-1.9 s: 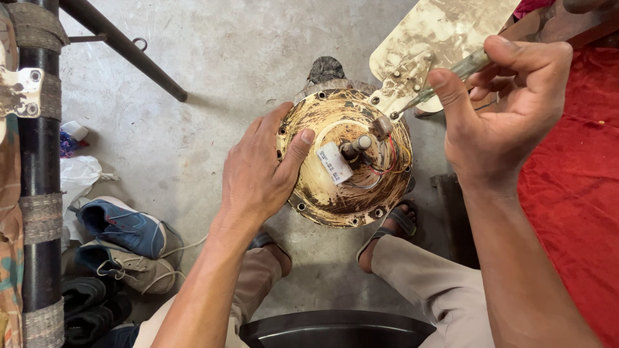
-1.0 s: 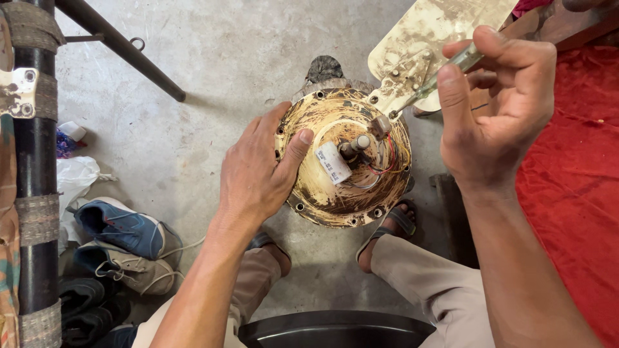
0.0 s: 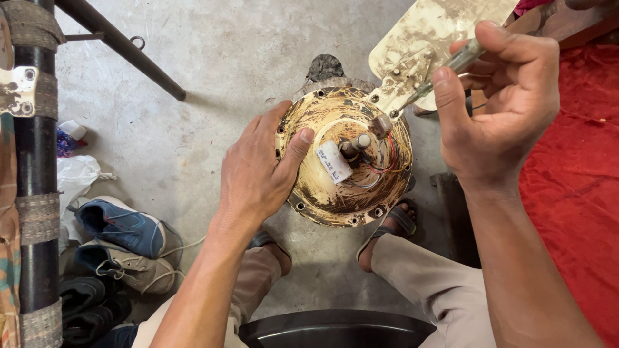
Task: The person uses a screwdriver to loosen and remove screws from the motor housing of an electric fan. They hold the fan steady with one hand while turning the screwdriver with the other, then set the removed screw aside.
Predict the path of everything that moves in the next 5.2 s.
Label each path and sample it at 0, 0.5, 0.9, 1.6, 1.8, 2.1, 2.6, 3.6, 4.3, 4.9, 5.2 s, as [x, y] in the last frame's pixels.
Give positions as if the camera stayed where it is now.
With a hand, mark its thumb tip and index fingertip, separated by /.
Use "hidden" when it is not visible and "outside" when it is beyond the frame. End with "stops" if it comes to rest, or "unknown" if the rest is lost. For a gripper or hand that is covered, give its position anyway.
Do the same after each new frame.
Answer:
clear green-handled screwdriver: [444, 73] [441, 70] [448, 71] [447, 67] [447, 67] [450, 72] [450, 73] [448, 70] [454, 76] [459, 75] [450, 69]
right hand: [435, 70]/[481, 49] [436, 73]/[482, 44] [436, 68]/[486, 42] [438, 70]/[486, 45] [443, 69]/[486, 43] [439, 68]/[494, 40] [438, 79]/[502, 53] [424, 81]/[500, 46] [429, 82]/[505, 46] [447, 76]/[509, 54] [453, 66]/[502, 50]

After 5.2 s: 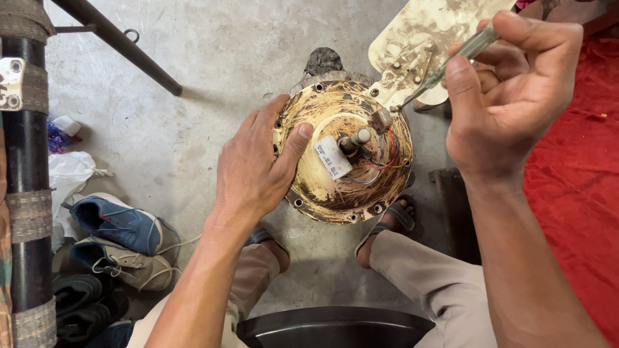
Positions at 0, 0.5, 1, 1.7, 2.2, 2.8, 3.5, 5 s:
clear green-handled screwdriver: [451, 62] [457, 63] [463, 65] [466, 60] [465, 60] [453, 61] [416, 97] [415, 93]
right hand: [454, 60]/[504, 43] [460, 61]/[518, 38] [421, 67]/[427, 65] [398, 97]/[433, 73] [415, 75]/[429, 74] [436, 67]/[428, 67] [395, 108]/[414, 108] [396, 108]/[402, 101]

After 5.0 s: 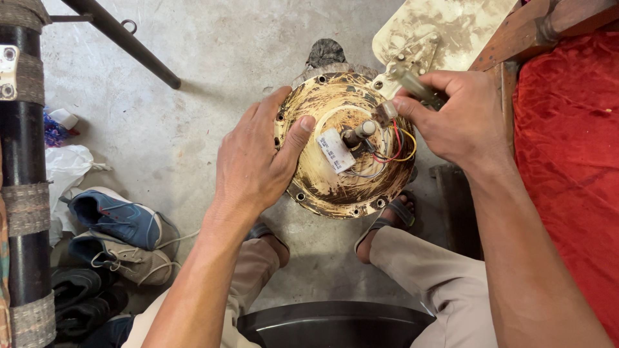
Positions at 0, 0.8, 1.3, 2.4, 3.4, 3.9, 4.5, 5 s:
clear green-handled screwdriver: [418, 87] [424, 90] [419, 90] [417, 97] [417, 99] [408, 103] [415, 93] [403, 100]
right hand: [398, 103]/[404, 95] [398, 99]/[417, 99] [402, 104]/[409, 92] [396, 104]/[409, 93] [397, 109]/[406, 96] [392, 110]/[406, 97] [405, 102]/[412, 88] [393, 110]/[397, 91]

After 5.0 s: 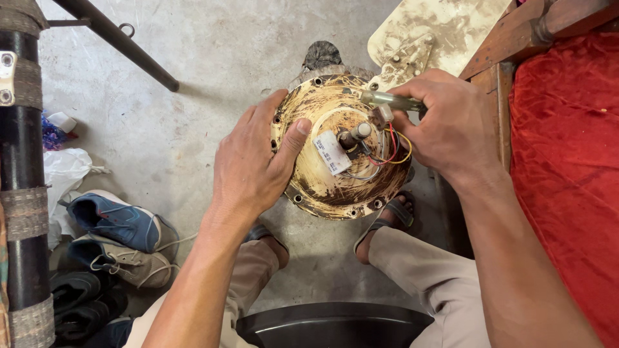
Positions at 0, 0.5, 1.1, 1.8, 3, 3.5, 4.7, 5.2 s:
clear green-handled screwdriver: [399, 102] [434, 72] [432, 89] [407, 93] [419, 94] [414, 93] [436, 94] [419, 104]
right hand: [389, 111]/[393, 92] [421, 88]/[407, 80] [392, 96]/[409, 102] [374, 95]/[417, 104] [397, 101]/[397, 89] [391, 101]/[398, 93] [402, 90]/[397, 88] [390, 108]/[389, 92]

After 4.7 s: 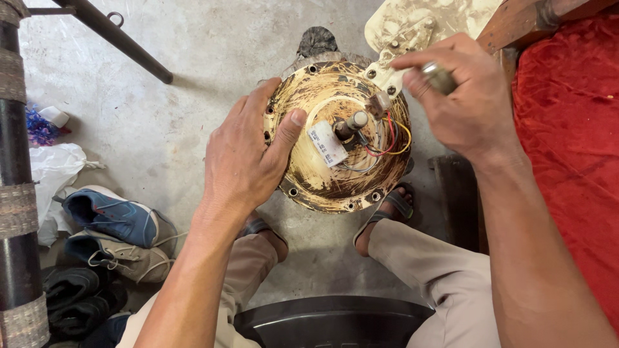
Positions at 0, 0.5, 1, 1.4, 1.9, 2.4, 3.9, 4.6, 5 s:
clear green-handled screwdriver: [441, 79] [422, 89] [420, 94] [427, 88] [419, 89] [426, 88] [437, 76] [422, 83] [425, 82]
right hand: [405, 75]/[400, 73] [392, 95]/[391, 78] [389, 94]/[385, 80] [388, 101]/[404, 80] [391, 98]/[389, 80] [397, 96]/[400, 76] [401, 80]/[403, 73] [395, 92]/[400, 75] [390, 89]/[400, 78]

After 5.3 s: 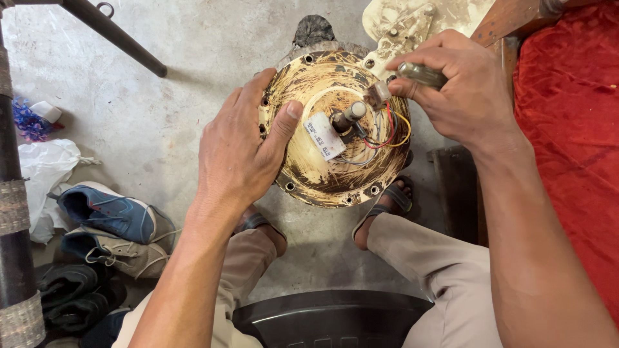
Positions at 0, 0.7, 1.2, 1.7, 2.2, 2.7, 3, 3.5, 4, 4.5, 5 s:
clear green-handled screwdriver: [424, 75] [424, 77] [469, 45] [469, 38] [475, 36] [472, 39] [471, 40] [471, 40] [466, 38] [463, 40] [456, 37]
right hand: [387, 89]/[395, 65] [390, 87]/[393, 70] [456, 29]/[444, 57] [497, 30]/[465, 41] [465, 47]/[474, 39] [457, 52]/[469, 42] [455, 59]/[464, 44] [458, 54]/[466, 45] [452, 48]/[453, 42] [436, 47]/[467, 39] [437, 53]/[479, 25]

